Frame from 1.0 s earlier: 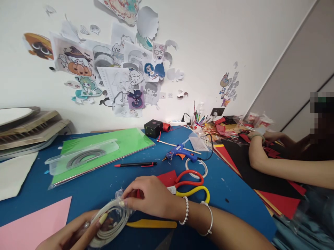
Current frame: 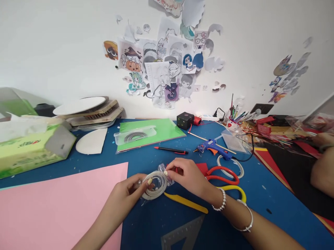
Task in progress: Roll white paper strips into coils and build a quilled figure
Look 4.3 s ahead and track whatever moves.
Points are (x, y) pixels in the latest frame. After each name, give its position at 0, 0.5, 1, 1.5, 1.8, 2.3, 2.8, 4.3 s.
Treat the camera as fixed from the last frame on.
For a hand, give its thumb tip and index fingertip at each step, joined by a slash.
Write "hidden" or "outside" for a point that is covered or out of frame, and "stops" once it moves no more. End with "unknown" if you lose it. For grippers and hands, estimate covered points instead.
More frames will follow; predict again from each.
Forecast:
clear bag of coiled white paper strips: (154, 185) (147, 173) (142, 173) stops
left hand: (153, 179)/(156, 179) (142, 171)/(143, 167) (139, 171)/(138, 160) (137, 171)/(138, 160) (136, 171)/(138, 161) (137, 172)/(139, 161) (138, 172)/(139, 162) (140, 173)/(139, 164)
right hand: (166, 172)/(167, 173) (174, 158)/(174, 160) (269, 129)/(263, 126) unknown

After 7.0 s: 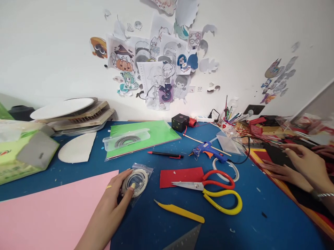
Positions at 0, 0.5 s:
right hand: (285, 148)/(284, 147) (263, 165)/(262, 162)

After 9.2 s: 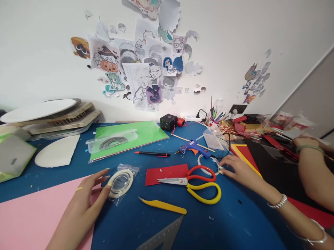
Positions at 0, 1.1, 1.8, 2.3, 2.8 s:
white quilled paper figure: (220, 169) (140, 215) (145, 214) (141, 215) (137, 218)
left hand: (111, 182)/(109, 169) (145, 244)/(147, 206) (144, 236)/(147, 203) (141, 220)/(142, 210) (139, 214)/(139, 209)
right hand: (220, 169)/(219, 166) (150, 220)/(140, 212) (156, 205)/(148, 206) (153, 209)/(147, 210) (147, 220)/(143, 216)

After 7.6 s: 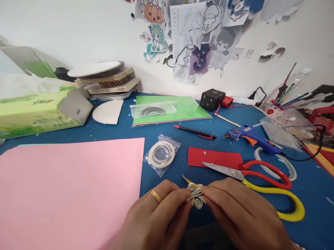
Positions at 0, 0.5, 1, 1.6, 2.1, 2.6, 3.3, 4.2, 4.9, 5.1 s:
white quilled paper figure: (196, 194) (197, 199) (198, 200) (199, 202) (210, 225) (211, 231) (191, 190) (189, 185) (204, 201) (207, 202)
yellow tweezers: (188, 181) (188, 181) (188, 181) (188, 181) (188, 181) (188, 181) (188, 181) (208, 151) (209, 168) (210, 167)
left hand: (183, 204)/(196, 200) (184, 208)/(198, 206) (184, 207)/(198, 208) (184, 207)/(197, 215) (198, 223)/(211, 232) (199, 227)/(212, 241) (181, 197)/(187, 200) (201, 199)/(186, 187) (203, 198)/(206, 215) (200, 212)/(217, 216)
right hand: (215, 202)/(205, 195) (212, 201)/(204, 206) (210, 201)/(204, 207) (215, 206)/(208, 211) (230, 245)/(219, 232) (229, 243)/(218, 237) (231, 170)/(232, 175) (208, 163)/(201, 157) (203, 189)/(207, 192) (203, 190)/(209, 193)

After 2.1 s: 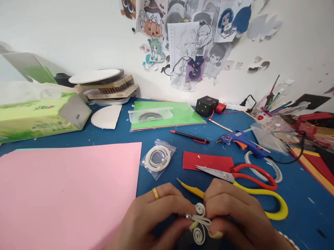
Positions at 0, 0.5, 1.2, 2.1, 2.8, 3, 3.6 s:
white quilled paper figure: (199, 221) (199, 226) (184, 191) (182, 187) (196, 201) stops
yellow tweezers: (196, 191) (196, 191) (196, 191) (201, 155) (202, 171) (203, 170) (202, 169)
left hand: (189, 221)/(200, 227) (190, 224)/(200, 235) (174, 198)/(180, 200) (192, 199)/(180, 189) (194, 198)/(197, 214) (191, 211)/(207, 215) (189, 220)/(199, 205)
right hand: (214, 235)/(207, 227) (213, 234)/(206, 232) (221, 172)/(222, 177) (200, 166)/(194, 161) (195, 190)/(199, 193) stops

